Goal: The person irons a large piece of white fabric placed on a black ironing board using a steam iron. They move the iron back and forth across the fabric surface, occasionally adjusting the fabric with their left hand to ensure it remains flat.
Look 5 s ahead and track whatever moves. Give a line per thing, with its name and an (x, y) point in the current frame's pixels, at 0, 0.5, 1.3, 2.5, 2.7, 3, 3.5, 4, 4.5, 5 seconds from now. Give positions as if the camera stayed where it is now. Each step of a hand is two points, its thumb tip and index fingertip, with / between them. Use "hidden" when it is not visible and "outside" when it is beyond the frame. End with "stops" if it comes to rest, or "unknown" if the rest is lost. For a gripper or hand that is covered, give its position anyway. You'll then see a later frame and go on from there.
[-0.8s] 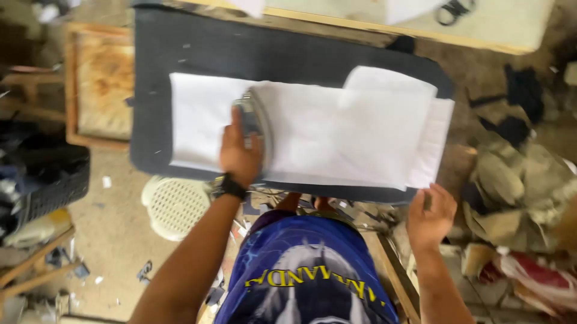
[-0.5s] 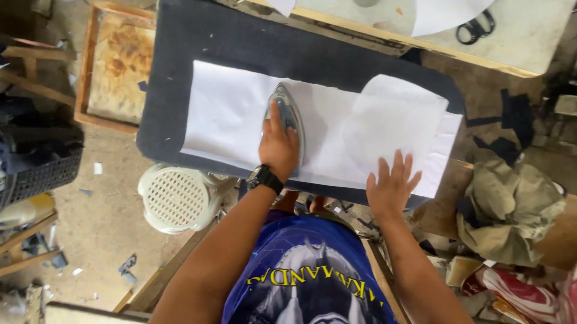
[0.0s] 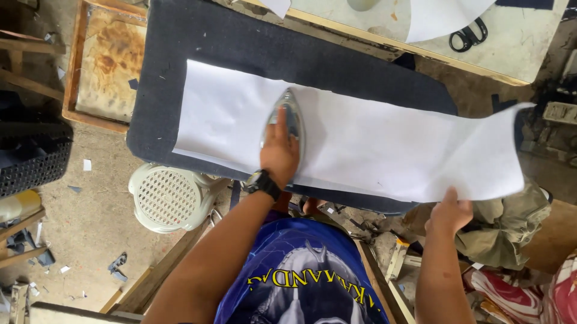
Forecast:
blue and silver steam iron: (285, 131) (326, 139) (316, 146) (332, 138) (350, 144) (359, 149) (370, 147) (367, 148) (385, 151) (380, 151)
long white fabric piece: (343, 144) (317, 135) (295, 130) (270, 129) (275, 128) (281, 128) (281, 128) (296, 132) (305, 135) (285, 134)
left hand: (293, 139)/(281, 107) (336, 133)/(316, 103) (174, 106)/(164, 107) (239, 128)/(213, 107) (240, 128)/(212, 106) (254, 130)/(225, 110) (378, 162)/(354, 135) (369, 158)/(349, 140) (399, 164)/(371, 142) (197, 163)/(182, 168)
right hand: (450, 197)/(451, 196) (412, 207)/(401, 221) (319, 133)/(329, 129) (331, 124)/(353, 118) (357, 129)/(375, 125) (394, 143)/(406, 141) (414, 162)/(414, 163) (433, 172)/(430, 178) (443, 173)/(448, 171) (380, 143)/(400, 132)

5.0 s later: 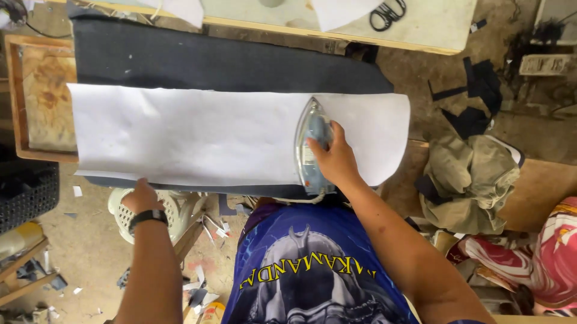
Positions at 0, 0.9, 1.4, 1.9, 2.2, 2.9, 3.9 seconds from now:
blue and silver steam iron: (315, 147) (222, 147) (240, 141) (281, 141) (302, 142) (351, 151) (344, 154)
long white fabric piece: (240, 139) (198, 137) (198, 137) (203, 139) (203, 139) (199, 138) (199, 138)
left hand: (153, 182)/(142, 188) (96, 168)/(82, 167) (246, 147)/(222, 133) (285, 147)/(265, 136) (305, 150)/(286, 136) (371, 167)/(343, 144) (225, 181)/(199, 172)
right hand: (308, 140)/(332, 125) (210, 138)/(235, 125) (360, 151)/(398, 150) (358, 164)/(360, 166) (356, 169)/(355, 167) (380, 163)/(381, 163) (330, 145)/(349, 127)

